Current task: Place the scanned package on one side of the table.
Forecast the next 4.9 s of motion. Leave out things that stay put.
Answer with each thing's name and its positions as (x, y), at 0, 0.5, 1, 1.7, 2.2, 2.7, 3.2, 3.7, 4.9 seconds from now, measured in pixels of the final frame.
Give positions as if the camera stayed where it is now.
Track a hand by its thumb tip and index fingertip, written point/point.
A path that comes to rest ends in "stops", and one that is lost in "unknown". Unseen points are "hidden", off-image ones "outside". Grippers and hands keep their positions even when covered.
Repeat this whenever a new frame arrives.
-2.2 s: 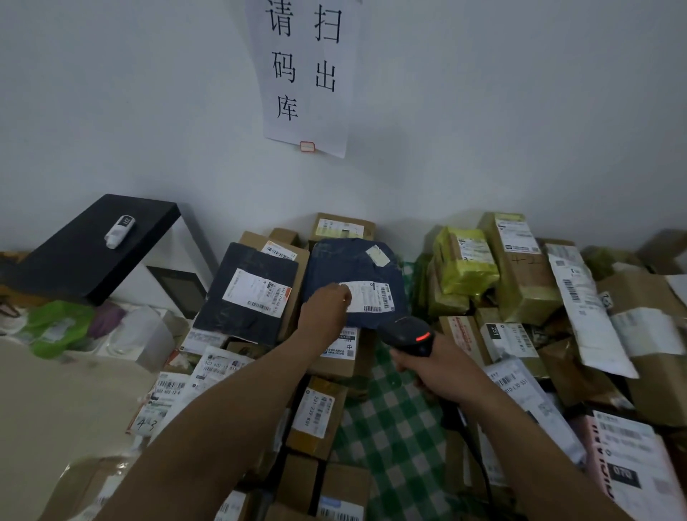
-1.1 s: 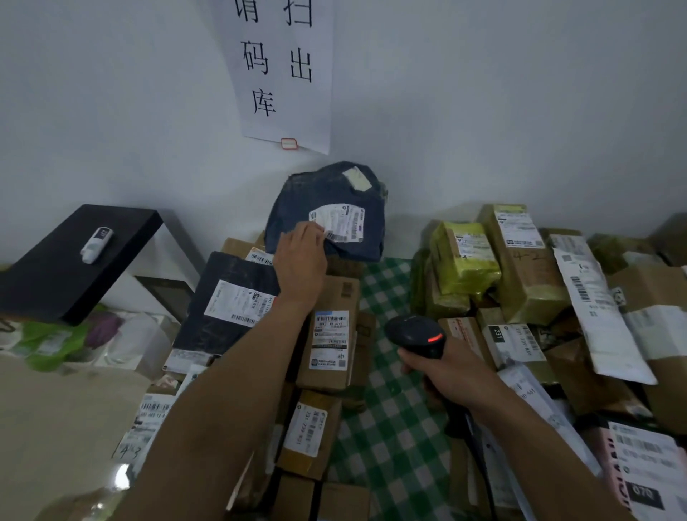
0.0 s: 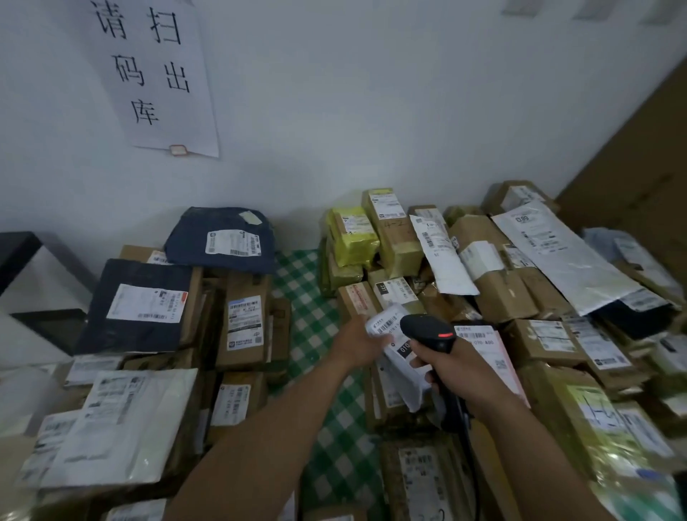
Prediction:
black barcode scanner: (429, 333) (420, 346) (411, 360) (350, 369) (342, 375) (312, 392) (314, 404) (433, 405) (386, 396)
small white plastic mailer marked 010: (400, 352) (377, 359) (376, 382) (311, 370) (306, 369) (244, 409) (229, 420) stops
small box covered by a white label: hidden (421, 349) (421, 349) (421, 349) (421, 349) (421, 349) (421, 349) (421, 349) (339, 392)
left hand: (391, 336)/(381, 328) (353, 334)/(346, 321) (384, 394)/(348, 353) (318, 384)/(278, 333) (308, 387)/(270, 337) (229, 413)/(197, 367) (266, 445)/(246, 400) (381, 410)/(369, 389) (351, 418)/(314, 382)
right hand: (412, 341)/(411, 344) (402, 360)/(410, 354) (390, 370)/(397, 363) (331, 387)/(331, 374) (322, 392)/(325, 380) (295, 407)/(297, 393) (296, 416)/(298, 406) (413, 418)/(411, 414) (367, 415)/(369, 394)

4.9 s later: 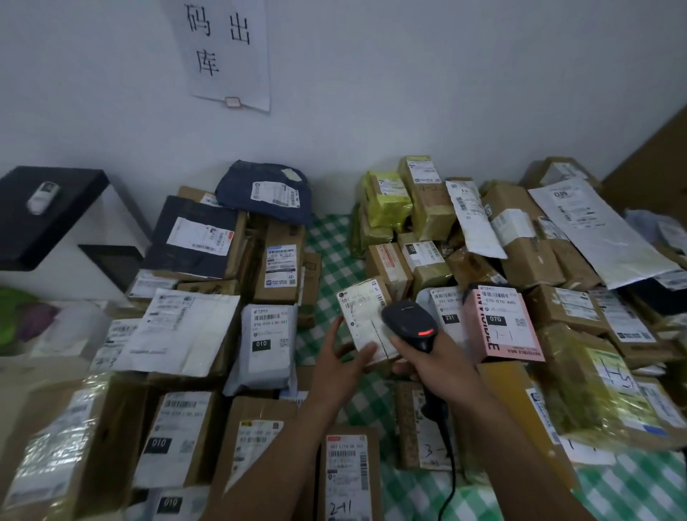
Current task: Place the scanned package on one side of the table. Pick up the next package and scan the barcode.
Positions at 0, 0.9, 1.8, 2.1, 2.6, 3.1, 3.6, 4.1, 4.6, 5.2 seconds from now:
black barcode scanner: (410, 324) (387, 320) (396, 316) (399, 319) (390, 322) (421, 324) (464, 343) (423, 332) (411, 323) (402, 320)
small box covered by a white label: (367, 320) (350, 315) (335, 339) (340, 327) (312, 338) (307, 339) stops
small cardboard box marked 2-2: hidden hidden (415, 283) (415, 283) (415, 283) (415, 283) (419, 326) (391, 317) (366, 314) (354, 312)
left hand: (375, 345)/(344, 313) (351, 337)/(322, 300) (342, 350)/(325, 312) (348, 352)/(352, 313) (337, 357)/(312, 325) (369, 347)/(363, 334) (411, 358)/(406, 354) (386, 356)/(378, 330) (361, 335)/(357, 312) (354, 331)/(356, 329)
right hand: (392, 337)/(395, 323) (369, 330)/(368, 329) (382, 323)/(379, 319) (386, 327)/(383, 325) (376, 331)/(375, 327) (405, 333)/(405, 335) (444, 347)/(443, 351) (405, 341)/(405, 331) (394, 334)/(392, 322) (383, 328)/(381, 328)

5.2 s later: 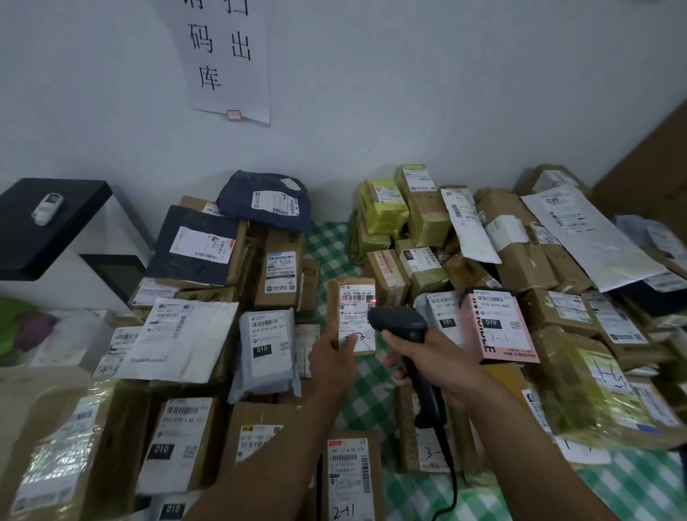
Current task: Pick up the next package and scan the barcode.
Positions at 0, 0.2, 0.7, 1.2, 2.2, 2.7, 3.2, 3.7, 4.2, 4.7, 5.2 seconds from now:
black barcode scanner: (399, 323) (397, 321) (387, 296) (339, 257) (414, 283) (442, 291) (450, 299) (456, 298) (445, 298) (439, 305) (432, 337)
small cardboard box marked 2-2: (353, 316) (350, 315) (337, 291) (268, 238) (261, 243) stops
cardboard box with red-printed tape and blue-edged label: (386, 275) (386, 275) (386, 275) (386, 275) (386, 275) (387, 273) (389, 286) (378, 265) (376, 275) (381, 298) (365, 316)
left hand: (354, 336)/(356, 333) (352, 336)/(354, 333) (337, 313)/(329, 293) (264, 246)/(257, 243) (367, 289)/(357, 272) (387, 281)/(383, 285) (367, 306)/(369, 302) (393, 279)/(383, 278) (371, 293)/(372, 291) (366, 338)/(358, 318) (350, 332)/(341, 308)
right hand: (381, 332)/(379, 331) (380, 330)/(379, 334) (372, 301)/(371, 294) (327, 265)/(327, 261) (399, 288)/(400, 283) (427, 295)/(426, 293) (435, 304)/(436, 300) (441, 303)/(440, 299) (430, 303)/(429, 299) (410, 313)/(429, 304) (407, 349)/(418, 328)

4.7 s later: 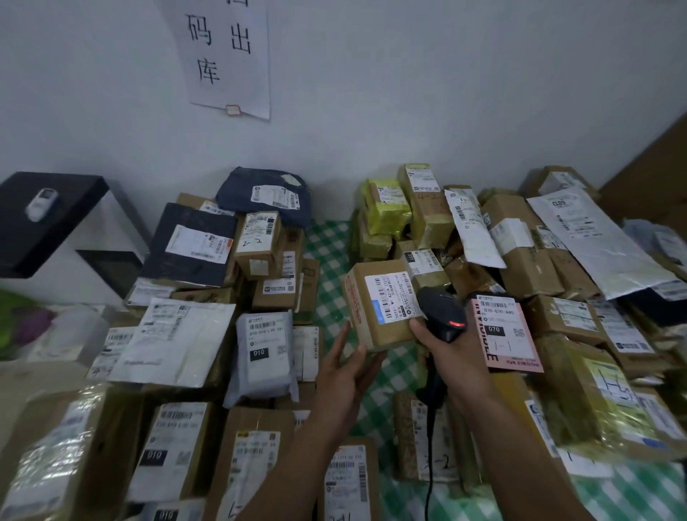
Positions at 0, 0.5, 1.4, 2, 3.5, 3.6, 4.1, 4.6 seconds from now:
black barcode scanner: (442, 314) (434, 347) (398, 361) (360, 352) (423, 319) (422, 318) (425, 318) (425, 329)
cardboard box with red-printed tape and blue-edged label: (382, 304) (365, 323) (351, 324) (277, 330) (253, 343) stops
flat brown box with small label: (390, 298) (390, 298) (390, 298) (390, 298) (386, 283) (386, 283) (379, 294) (376, 318)
left hand: (365, 346)/(358, 324) (349, 339)/(341, 314) (336, 306)/(335, 298) (254, 332)/(258, 332) (382, 306)/(383, 306) (380, 309)/(376, 307) (361, 320)/(357, 314) (368, 359)/(349, 337)
right hand: (412, 321)/(432, 313) (408, 359)/(420, 338) (380, 380)/(380, 353) (344, 373)/(343, 357) (407, 325)/(409, 324) (406, 323)/(407, 324) (410, 324)/(410, 324) (405, 336)/(409, 325)

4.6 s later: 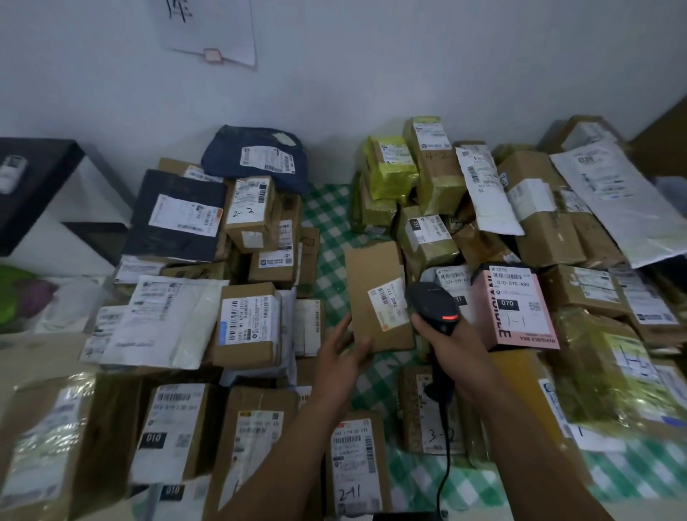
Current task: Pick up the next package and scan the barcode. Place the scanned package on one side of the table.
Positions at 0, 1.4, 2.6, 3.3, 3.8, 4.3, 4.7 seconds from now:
black barcode scanner: (434, 307) (412, 354) (425, 361) (443, 369) (472, 384) (474, 371) (459, 356)
flat brown box with small label: (380, 297) (364, 307) (365, 367) (355, 356) (345, 368) stops
patterned brown box marked 3-2: (429, 411) (429, 411) (429, 411) (429, 411) (431, 410) (404, 392) (397, 380)
left hand: (371, 338)/(351, 314) (327, 282)/(343, 267) (359, 369)/(353, 362) (383, 388)/(380, 369) (425, 406)/(406, 374) (390, 393)/(373, 351) (393, 385)/(360, 335)
right hand: (412, 315)/(416, 302) (390, 377)/(395, 347) (406, 376)/(407, 356) (424, 379)/(427, 371) (452, 399)/(453, 393) (450, 378)/(458, 365) (437, 365)/(439, 345)

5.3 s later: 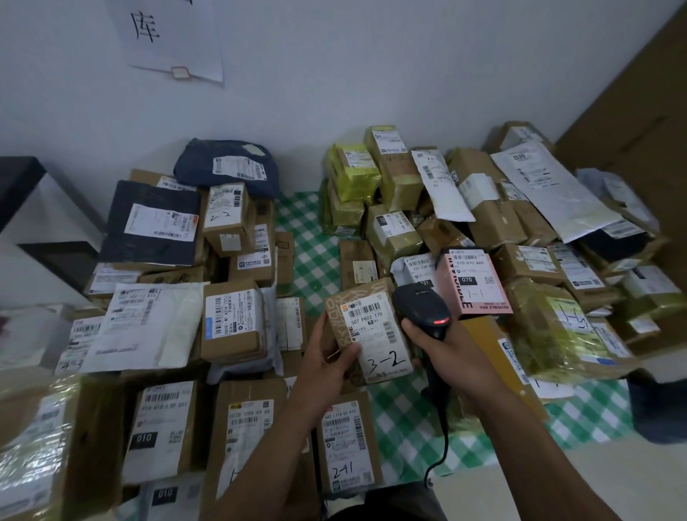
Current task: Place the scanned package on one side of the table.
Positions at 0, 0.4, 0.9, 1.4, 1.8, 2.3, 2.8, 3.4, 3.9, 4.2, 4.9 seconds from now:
black barcode scanner: (422, 310) (421, 308) (396, 319) (395, 320) (399, 330) (406, 328) (411, 285) (405, 261) (400, 266) (404, 275) (413, 293)
patterned brown box marked 3-2: (370, 332) (362, 308) (352, 304) (351, 308) (344, 351) (339, 350) (338, 360) stops
flat brown box with pale yellow label: (359, 263) (359, 263) (359, 263) (359, 263) (359, 263) (359, 263) (359, 263) (364, 248) (346, 236) (348, 251) (370, 260)
left hand: (359, 344)/(334, 305) (353, 328)/(322, 292) (349, 321)/(321, 286) (345, 325)/(318, 290) (333, 357)/(322, 324) (371, 354)/(345, 313) (370, 301)/(363, 294) (366, 275)/(350, 270) (345, 272)/(323, 255) (338, 284)/(322, 266) (365, 316)/(326, 257)
right hand: (406, 320)/(403, 310) (403, 319)/(403, 305) (378, 330)/(379, 326) (379, 332)/(378, 324) (382, 341)/(382, 327) (389, 338)/(390, 326) (395, 293)/(395, 291) (391, 266)/(390, 266) (385, 274)/(385, 272) (385, 280)/(391, 269) (388, 307)/(408, 276)

